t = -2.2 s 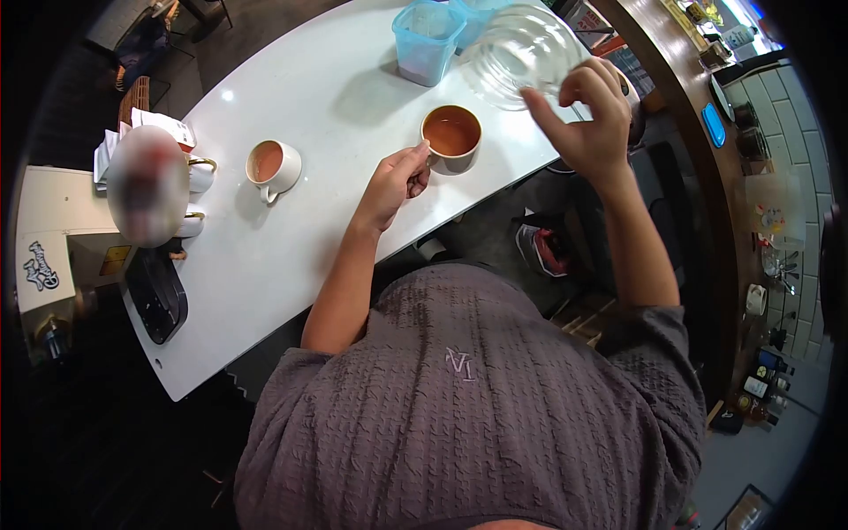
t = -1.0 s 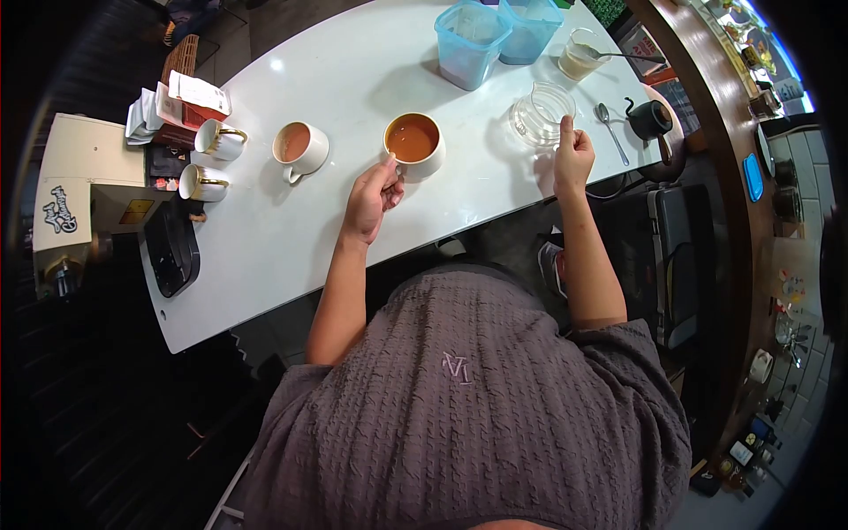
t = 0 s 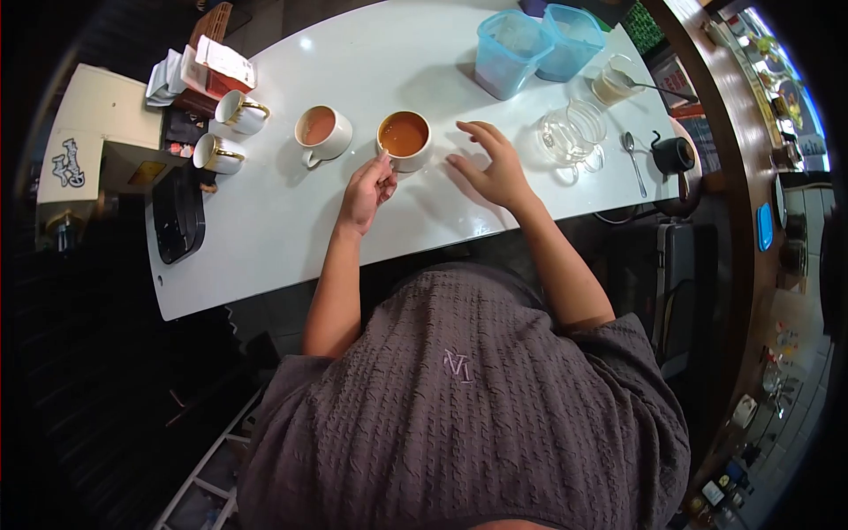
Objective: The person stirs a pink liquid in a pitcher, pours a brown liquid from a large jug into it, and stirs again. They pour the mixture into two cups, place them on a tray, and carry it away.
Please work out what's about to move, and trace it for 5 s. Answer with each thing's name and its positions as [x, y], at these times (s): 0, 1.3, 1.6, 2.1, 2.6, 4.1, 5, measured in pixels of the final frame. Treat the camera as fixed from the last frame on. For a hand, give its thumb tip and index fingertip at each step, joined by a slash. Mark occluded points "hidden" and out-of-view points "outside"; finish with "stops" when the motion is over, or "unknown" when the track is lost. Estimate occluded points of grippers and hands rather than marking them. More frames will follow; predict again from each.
white cup of dark amber tea: [404, 140] [398, 96] stops
round dark serving tray: hidden hidden hidden [416, 487] [416, 487] [367, 405] [317, 254]
left hand: [381, 149]/[388, 171] [372, 114]/[380, 125] [315, 222]/[326, 225] [372, 469]/[374, 466] [455, 515]/[457, 516] [375, 488]/[372, 480] [270, 329]/[270, 331]
right hand: [453, 156]/[461, 124] [419, 109]/[425, 70] [398, 157]/[403, 150] [342, 408]/[340, 405] [391, 487]/[381, 479] [373, 373]/[367, 367] [352, 192]/[350, 183]

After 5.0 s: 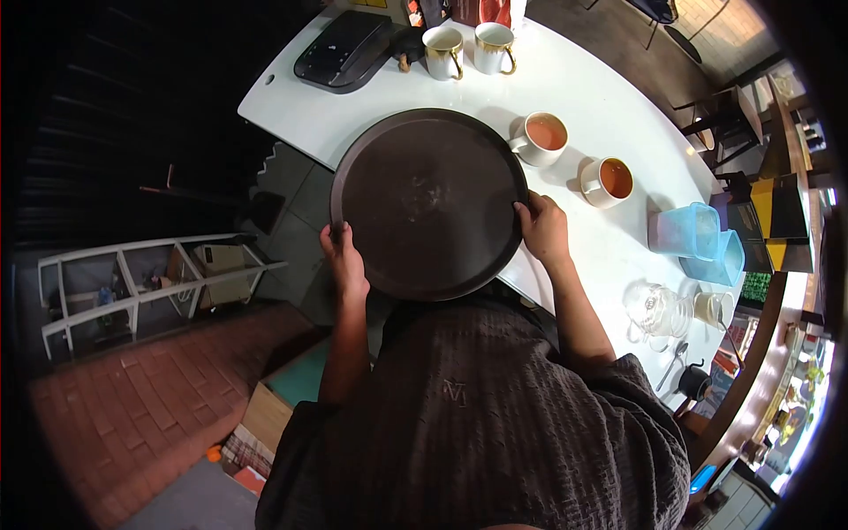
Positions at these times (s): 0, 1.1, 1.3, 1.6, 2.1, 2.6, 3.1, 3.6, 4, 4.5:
white cup of dark amber tea: [607, 182] [607, 182] [607, 182] [607, 182] [607, 182] [607, 182] [607, 181] [609, 179] [543, 192] [458, 204]
white cup of pinkish tea: [542, 139] [547, 131] [548, 124] [513, 131] [508, 123] stops
round dark serving tray: [429, 204] [431, 190] [437, 188] [456, 182] [477, 182] stops
left hand: [343, 221]/[335, 220] [332, 201]/[332, 198] [339, 199]/[335, 196] [367, 192]/[361, 190] [390, 186]/[380, 179] [394, 183]/[385, 177] [397, 184]/[386, 175] [399, 185]/[388, 174] [395, 183]/[388, 173] [391, 182]/[385, 174]
right hand: [520, 202]/[524, 194] [542, 139]/[526, 143] [547, 140]/[530, 149] [530, 150]/[516, 164] [523, 138]/[509, 153] [541, 141]/[539, 147] [598, 182]/[585, 180] [612, 189]/[594, 193] [563, 216]/[546, 234] [483, 219]/[473, 242]

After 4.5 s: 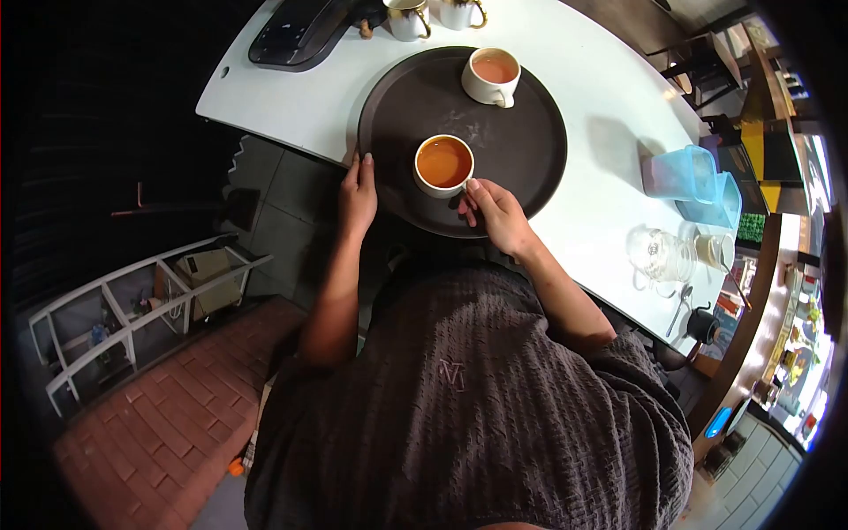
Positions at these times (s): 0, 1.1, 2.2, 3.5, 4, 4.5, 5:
white cup of dark amber tea: [444, 166] [427, 164] [194, 279] [118, 114] [148, 46] outside outside
white cup of pinkish tea: [492, 76] [488, 76] [216, 168] [154, 59] [180, 25] outside outside
round dark serving tray: [462, 142] [461, 141] [214, 243] [135, 99] [160, 46] outside outside
left hand: [369, 152]/[361, 146] [381, 170]/[360, 174] [174, 289]/[169, 283] [116, 109]/[119, 106] [150, 32]/[157, 27] outside outside
right hand: [473, 178]/[465, 204] [524, 76]/[536, 81] [255, 144]/[268, 144] [160, 58]/[175, 53] [180, 39]/[200, 38] [190, 8]/[205, 4] outside

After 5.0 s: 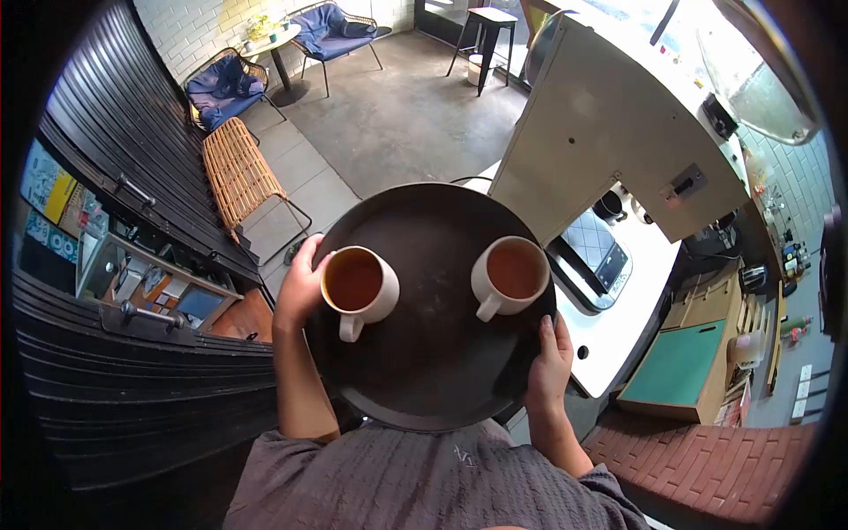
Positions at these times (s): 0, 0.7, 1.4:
white cup of dark amber tea: [359, 285] [300, 160] [326, 82]
white cup of pinkish tea: [510, 274] [410, 152] [405, 77]
round dark serving tray: [429, 306] [349, 176] [356, 93]
left hand: [333, 250]/[327, 236] [291, 149]/[291, 143] [311, 82]/[324, 84]
right hand: [549, 313]/[539, 297] [439, 172]/[437, 169] [427, 92]/[428, 96]

